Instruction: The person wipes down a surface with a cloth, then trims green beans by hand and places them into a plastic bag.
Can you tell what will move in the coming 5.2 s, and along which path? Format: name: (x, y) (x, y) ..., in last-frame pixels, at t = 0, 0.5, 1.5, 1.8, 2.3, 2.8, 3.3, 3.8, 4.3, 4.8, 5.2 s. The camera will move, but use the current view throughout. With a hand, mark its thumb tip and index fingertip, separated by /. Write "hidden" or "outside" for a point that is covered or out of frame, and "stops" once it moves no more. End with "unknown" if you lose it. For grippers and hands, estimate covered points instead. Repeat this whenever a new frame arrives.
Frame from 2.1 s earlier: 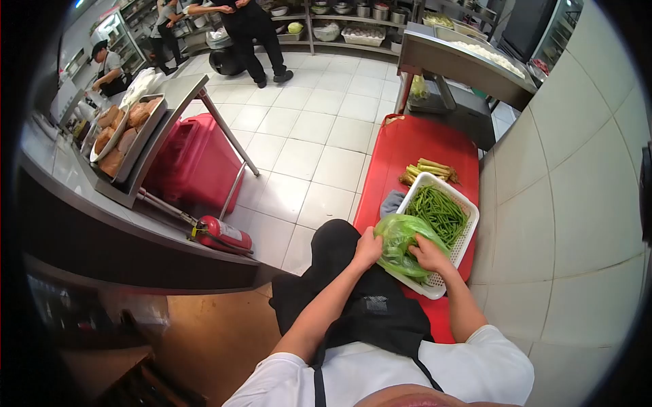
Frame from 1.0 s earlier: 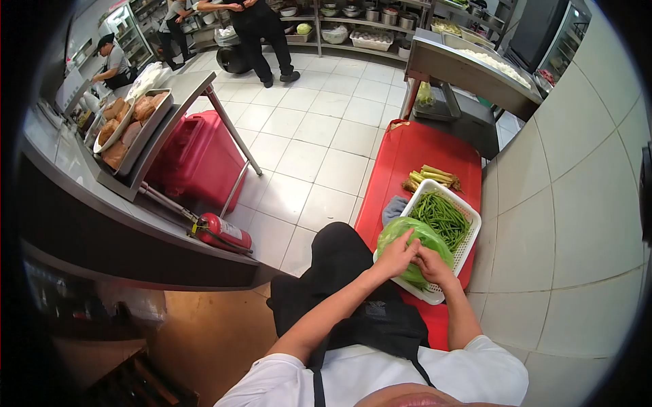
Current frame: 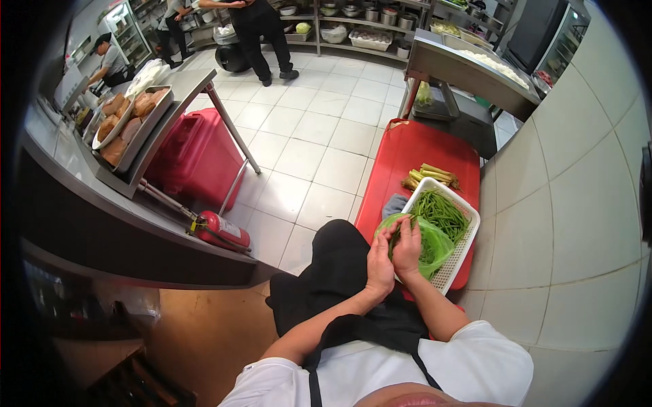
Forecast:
bunch of green beans: (399, 232) (408, 235) (414, 247) (404, 249) (389, 231) (396, 229) (393, 232) (374, 235) (372, 233) (379, 237) (382, 238)
left hand: (381, 234)/(394, 225) (399, 243)/(412, 242) (407, 255)/(411, 262) (398, 254)/(403, 261) (391, 237)/(398, 238) (400, 232)/(409, 228) (396, 238)/(402, 236) (377, 245)/(383, 249) (374, 245)/(379, 249) (381, 249)/(384, 254) (381, 252)/(384, 257)
right hand: (406, 219)/(398, 223) (412, 221)/(408, 224) (454, 215)/(444, 218) (465, 223)/(446, 229) (428, 225)/(422, 227) (408, 233)/(407, 230) (412, 226)/(412, 223) (384, 244)/(384, 241) (380, 243)/(383, 238) (389, 239)/(388, 238) (387, 240)/(387, 229)

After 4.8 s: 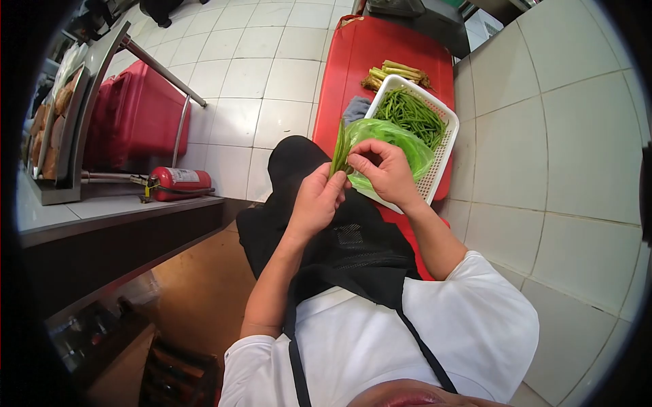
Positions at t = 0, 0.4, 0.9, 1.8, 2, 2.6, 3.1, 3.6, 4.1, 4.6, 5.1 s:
bunch of green beans: (339, 157) (342, 158) (333, 165) (315, 161) (312, 164) (313, 162) (310, 164) (311, 169) (306, 177) (302, 178) (309, 179)
left hand: (343, 172)/(349, 178) (345, 176)/(349, 181) (335, 178)/(342, 184) (318, 174)/(328, 180) (316, 176)/(325, 182) (316, 175)/(324, 182) (312, 178)/(318, 184) (310, 184)/(315, 193) (306, 191)/(311, 200) (303, 190)/(311, 202) (311, 188)/(319, 198)
right hand: (351, 159)/(350, 156) (350, 161)/(347, 146) (345, 167)/(344, 159) (349, 166)/(344, 150) (346, 173)/(336, 163) (338, 170)/(337, 163) (339, 180)/(339, 173) (355, 162)/(358, 167) (333, 170)/(328, 164) (347, 157)/(345, 152) (335, 175)/(324, 172)

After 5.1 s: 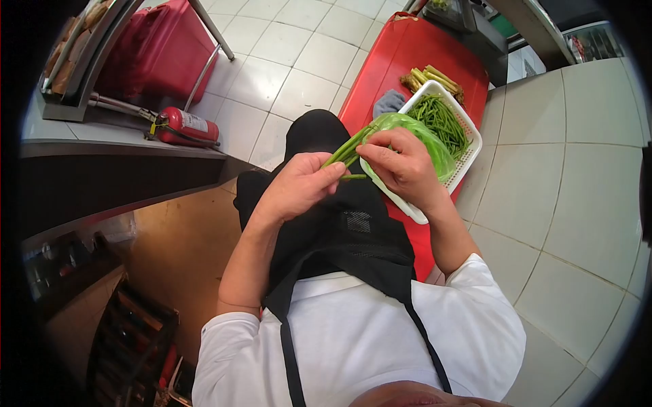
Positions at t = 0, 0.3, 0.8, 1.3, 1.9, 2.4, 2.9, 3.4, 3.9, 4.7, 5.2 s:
bunch of green beans: (344, 154) (342, 152) (342, 150) (352, 151) (352, 148) (353, 149) (364, 153) (359, 151) (359, 157) (358, 152) (365, 148)
left hand: (344, 163)/(347, 176) (341, 163)/(344, 177) (340, 161)/(341, 177) (347, 162)/(349, 177) (349, 158)/(351, 173) (349, 161)/(351, 174) (355, 163)/(358, 178) (352, 159)/(354, 177) (354, 165)/(352, 182) (353, 161)/(355, 175) (360, 158)/(361, 174)
right hand: (371, 157)/(365, 150) (368, 161)/(362, 154) (361, 162)/(358, 152) (384, 150)/(387, 145) (450, 147)/(454, 144) (425, 160)/(424, 155) (387, 164)/(391, 153) (396, 143)/(390, 142) (385, 160)/(386, 150) (409, 164)/(410, 158) (402, 150)/(402, 137)

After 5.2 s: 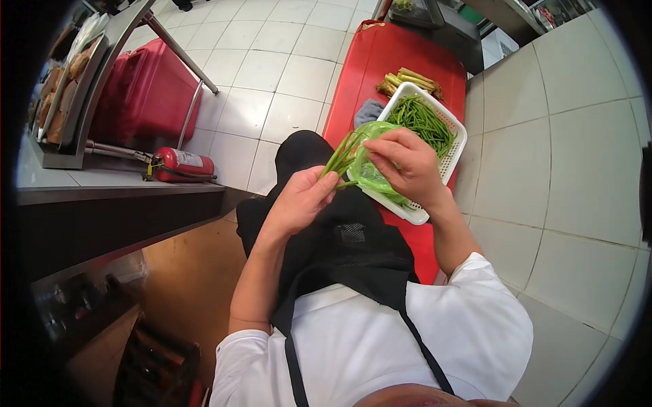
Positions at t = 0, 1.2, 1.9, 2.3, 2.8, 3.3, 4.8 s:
bunch of green beans: (339, 162) (335, 166) (337, 166) (344, 171) (349, 177) (335, 159) (322, 171)
left hand: (336, 171)/(342, 186) (327, 173)/(333, 190) (329, 174)/(333, 190) (337, 180)/(340, 198) (339, 181)/(340, 199) (331, 166)/(336, 180) (329, 173)/(334, 182)
right hand: (373, 157)/(370, 145) (372, 157)/(370, 151) (394, 146)/(395, 137) (393, 153)/(394, 139) (373, 163)/(372, 155) (428, 144)/(428, 136) (339, 165)/(333, 158)

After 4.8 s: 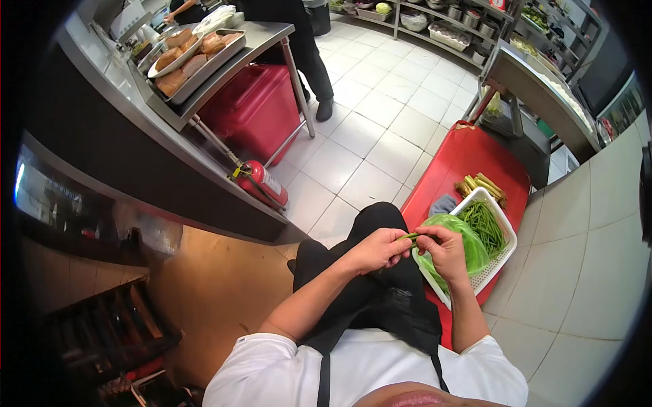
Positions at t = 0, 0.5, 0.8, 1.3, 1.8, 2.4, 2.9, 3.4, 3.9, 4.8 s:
bunch of green beans: (405, 238) (405, 230) (423, 217) (433, 223) (397, 242) (389, 247) (389, 247) (402, 214) (392, 210) (374, 201)
left hand: (411, 241)/(411, 249) (388, 214)/(406, 230) (393, 229)/(398, 216) (375, 206)/(384, 199) (400, 232)/(407, 232) (396, 238)/(393, 241) (390, 233)/(401, 235) (405, 234)/(407, 206) (399, 219)/(400, 203) (386, 208)/(402, 204)
right hand: (420, 238)/(417, 231) (431, 222)/(429, 215) (451, 214)/(448, 206) (459, 216)/(455, 208) (413, 235)/(411, 229) (401, 243)/(399, 232) (409, 235)/(405, 231) (428, 212)/(425, 207) (410, 217)/(404, 208) (407, 217)/(397, 206)

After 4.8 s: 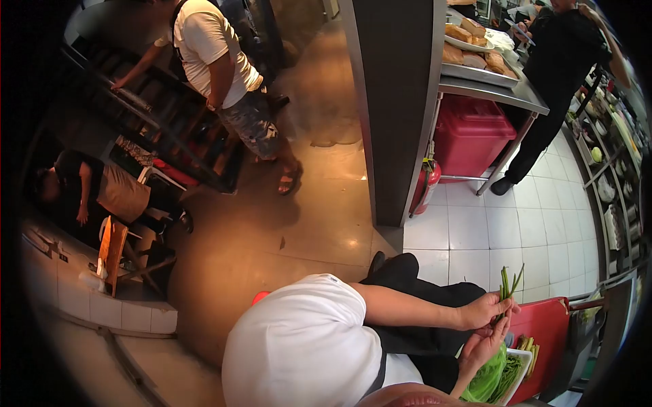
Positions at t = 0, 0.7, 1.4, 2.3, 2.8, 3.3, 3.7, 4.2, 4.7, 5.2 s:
bunch of green beans: (506, 289) (505, 280) (488, 333) (494, 337) (490, 336) (491, 333) (494, 326) (493, 324) (493, 334) (488, 334)
left hand: (511, 301)/(516, 309) (511, 291)/(511, 295) (485, 347)/(479, 348) (491, 340)/(487, 347) (493, 335)/(492, 343) (491, 334)/(491, 340) (488, 331)/(486, 335) (488, 328)/(484, 333) (488, 332)/(479, 342) (486, 330)/(476, 341)
right hand: (508, 320)/(509, 307) (494, 322)/(493, 315) (496, 330)/(496, 321) (493, 340)/(503, 324) (495, 340)/(507, 326) (500, 340)/(509, 328) (503, 342)/(509, 337) (505, 348)/(509, 344) (505, 345)/(511, 338) (495, 347)/(501, 339)

